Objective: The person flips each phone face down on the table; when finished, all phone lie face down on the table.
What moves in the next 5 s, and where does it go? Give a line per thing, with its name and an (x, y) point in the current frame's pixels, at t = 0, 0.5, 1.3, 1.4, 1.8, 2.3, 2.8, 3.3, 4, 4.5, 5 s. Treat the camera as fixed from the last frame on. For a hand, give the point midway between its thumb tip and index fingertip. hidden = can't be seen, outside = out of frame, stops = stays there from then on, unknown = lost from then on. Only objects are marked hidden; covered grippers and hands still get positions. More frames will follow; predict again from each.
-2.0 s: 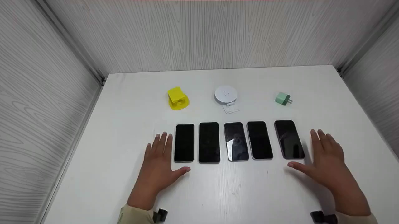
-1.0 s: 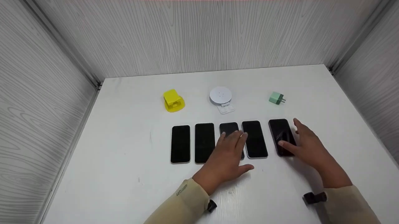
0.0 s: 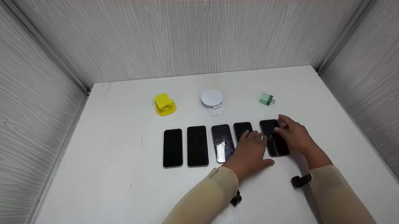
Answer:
left hand: (267, 145) (268, 144) (267, 143) (267, 143) (267, 143) (267, 124) (267, 119) (262, 123) (264, 126) (267, 127) (267, 129)
right hand: (273, 118) (273, 117) (278, 120) (278, 122) (281, 132) (278, 136) (274, 139) (270, 147) (279, 147) (282, 147) (282, 147)

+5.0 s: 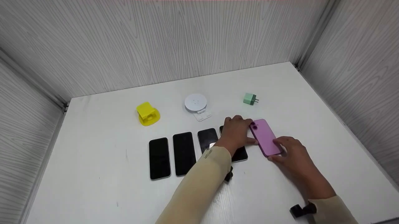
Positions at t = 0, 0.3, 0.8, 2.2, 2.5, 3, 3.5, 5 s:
light blue smartphone: (239, 152) (239, 152) (239, 152) (234, 143) stops
left hand: (253, 129) (253, 130) (246, 131) (229, 150) (228, 151) (228, 150) (227, 150) (229, 119)
right hand: (269, 145) (269, 145) (269, 145) (231, 121) (229, 122) (232, 125) (238, 141) (238, 144)

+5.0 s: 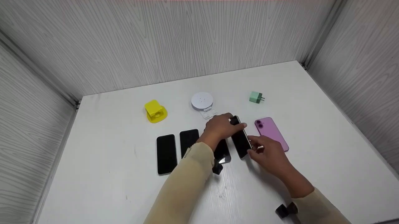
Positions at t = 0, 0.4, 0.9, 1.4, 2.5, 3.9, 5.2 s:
light blue smartphone: (241, 138) (238, 137) (239, 137) (246, 138) (250, 139) stops
left hand: (235, 117) (233, 118) (233, 120) (235, 125) (237, 128) (211, 130) (206, 135)
right hand: (244, 141) (242, 143) (243, 145) (250, 147) (256, 146) (256, 148) (221, 153)

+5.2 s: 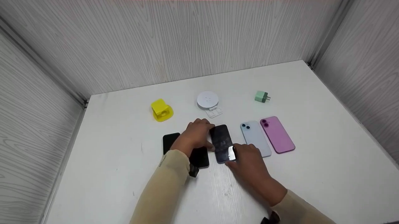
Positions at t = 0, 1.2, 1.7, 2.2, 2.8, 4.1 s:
left hand: (212, 134) (214, 134) (218, 120) (218, 120) (218, 122) (218, 132)

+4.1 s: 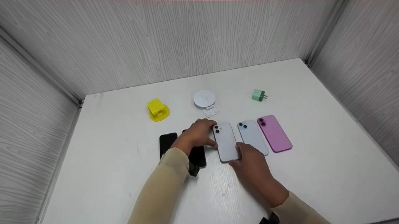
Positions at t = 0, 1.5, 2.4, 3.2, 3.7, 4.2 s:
larger white smartphone with three lenses: (198, 156) (198, 156) (198, 156) (193, 147) (193, 148) (196, 148)
left hand: (215, 131) (189, 134) (184, 136) (184, 134) (187, 135) (192, 130)
right hand: (231, 152) (230, 155) (210, 157) (202, 152) (199, 153) (198, 152)

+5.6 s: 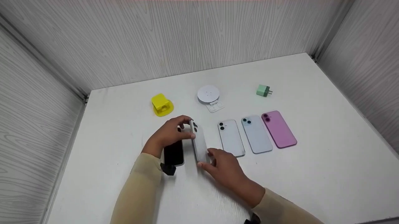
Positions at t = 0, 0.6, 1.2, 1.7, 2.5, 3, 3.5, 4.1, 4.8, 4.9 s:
left hand: (192, 125) (192, 130) (191, 131) (194, 131) (195, 133) (179, 126) (166, 131) (163, 134) stops
right hand: (200, 156) (204, 154) (206, 153) (208, 152) (207, 158) (208, 160) (208, 159) (208, 159) (185, 159) (181, 160)

